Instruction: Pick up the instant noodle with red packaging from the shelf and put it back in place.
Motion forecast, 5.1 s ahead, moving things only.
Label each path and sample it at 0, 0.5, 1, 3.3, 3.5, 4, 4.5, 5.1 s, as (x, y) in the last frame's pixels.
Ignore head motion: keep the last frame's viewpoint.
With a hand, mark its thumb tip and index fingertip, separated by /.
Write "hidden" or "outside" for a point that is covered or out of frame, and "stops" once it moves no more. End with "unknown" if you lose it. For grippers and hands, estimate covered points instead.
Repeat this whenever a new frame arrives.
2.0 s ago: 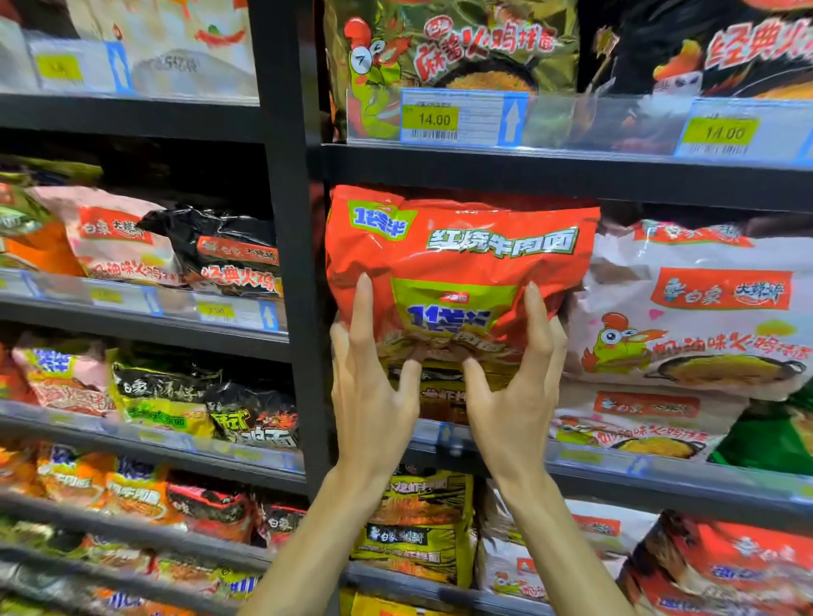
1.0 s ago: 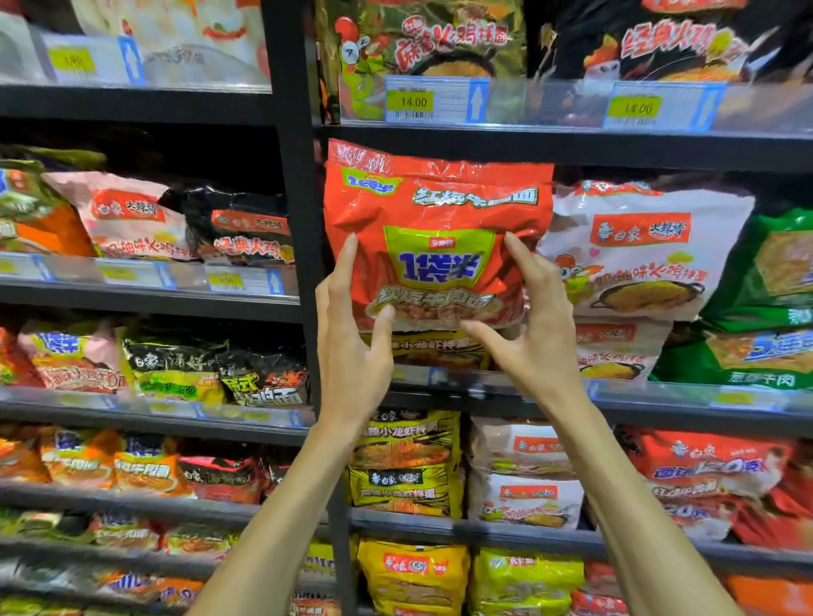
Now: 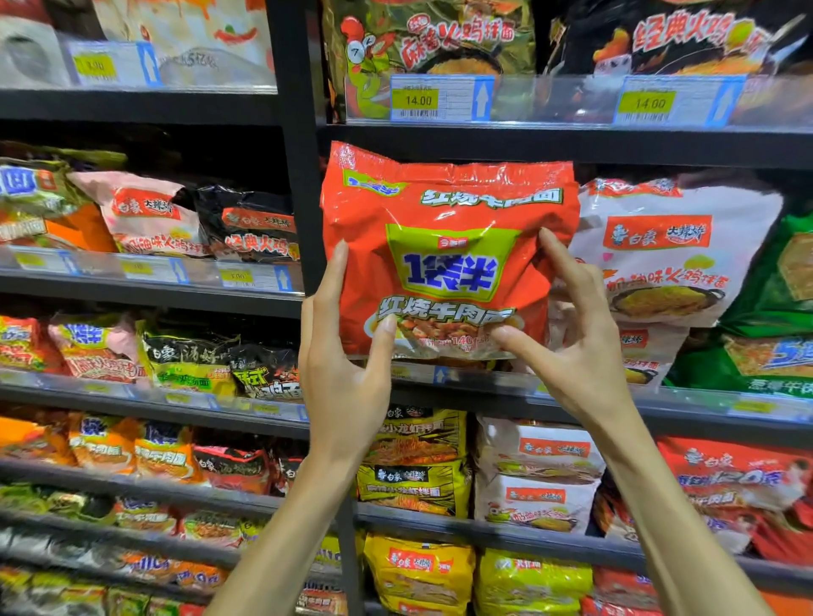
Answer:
red instant noodle multipack: (447, 254) (454, 256) (448, 289) outside outside hidden hidden hidden
left hand: (389, 320)/(343, 255) (407, 319)/(350, 252) (393, 352)/(331, 286) outside outside unknown
right hand: (500, 331)/(546, 239) (508, 321)/(584, 205) (511, 344)/(553, 243) outside outside unknown

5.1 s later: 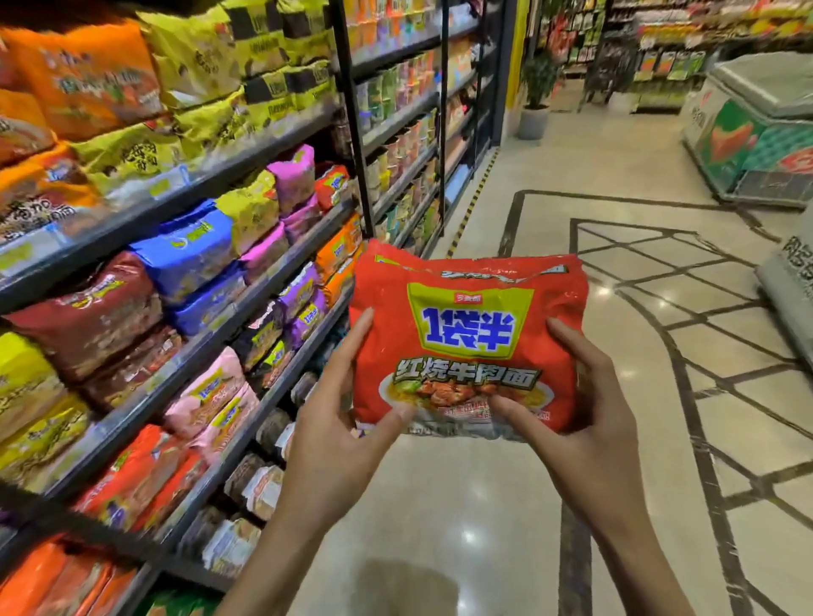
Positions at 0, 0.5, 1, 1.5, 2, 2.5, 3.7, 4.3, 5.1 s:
red instant noodle multipack: (467, 340) (527, 197) (496, 135) (457, 126) (422, 118) (377, 128) (336, 146) (327, 148) (329, 151)
left hand: (415, 404)/(373, 310) (497, 246)/(463, 190) (474, 160)/(452, 136) (441, 144)/(423, 125) (421, 136)/(398, 121) (381, 154)/(360, 137) (342, 174)/(330, 154) (328, 170)/(315, 152) (328, 175)/(314, 157)
right hand: (496, 411)/(552, 324) (552, 244)/(570, 182) (516, 173)/(525, 125) (475, 152)/(476, 117) (441, 138)/(432, 107) (397, 145)/(388, 120) (357, 164)/(354, 138) (345, 159)/(341, 136) (345, 164)/(340, 139)

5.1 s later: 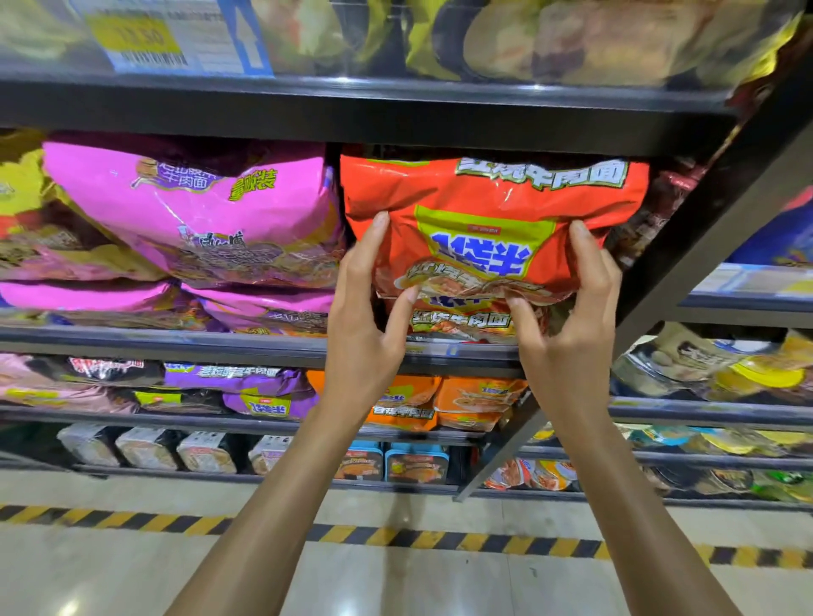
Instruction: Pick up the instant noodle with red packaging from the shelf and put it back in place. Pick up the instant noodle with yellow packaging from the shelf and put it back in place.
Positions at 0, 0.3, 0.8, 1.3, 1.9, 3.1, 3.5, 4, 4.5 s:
red instant noodle multipack: (485, 229) (487, 225) (492, 224) (485, 217) (486, 224) (485, 233) (469, 237) stops
left hand: (410, 286)/(377, 214) (402, 301)/(374, 228) (410, 296)/(377, 218) (414, 275)/(388, 195) (400, 307)/(375, 225) (397, 339)/(366, 265) (389, 349)/(359, 268) (384, 393)/(349, 296) (204, 533)/(163, 409)
right hand: (522, 298)/(576, 225) (524, 305)/(580, 242) (536, 296)/(590, 229) (537, 276)/(575, 208) (520, 298)/(577, 241) (530, 318)/(600, 271) (537, 348)/(590, 280) (546, 388)/(575, 310) (451, 499)/(429, 357)

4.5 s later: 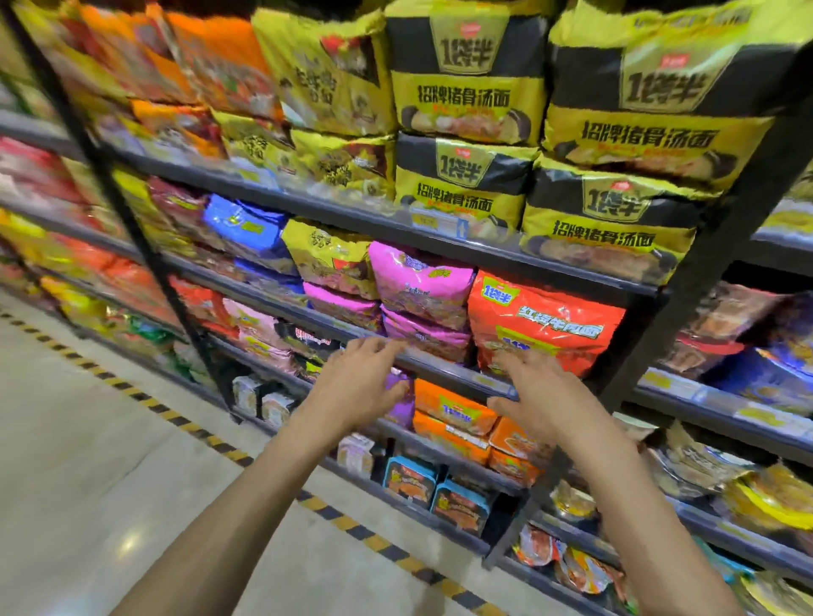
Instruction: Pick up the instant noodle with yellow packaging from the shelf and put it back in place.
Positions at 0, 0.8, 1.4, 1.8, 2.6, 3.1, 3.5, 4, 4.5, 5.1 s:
left hand: (405, 380)/(399, 341) (94, 383)/(102, 341) outside outside outside outside outside outside outside outside
right hand: (488, 398)/(494, 354) (171, 386)/(195, 337) outside outside outside outside outside outside outside outside

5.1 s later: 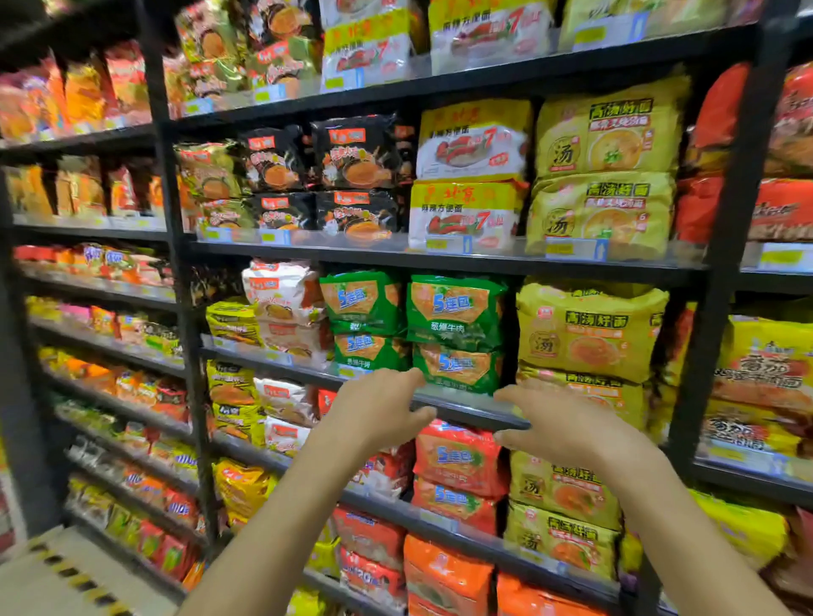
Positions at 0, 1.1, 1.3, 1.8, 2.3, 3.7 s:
left hand: (434, 405)/(417, 382) (455, 427)/(457, 400) (533, 462)/(535, 430) (812, 486)/(789, 435) outside outside
right hand: (491, 432)/(489, 386) (503, 451)/(520, 410) (614, 510)/(634, 464) outside outside outside

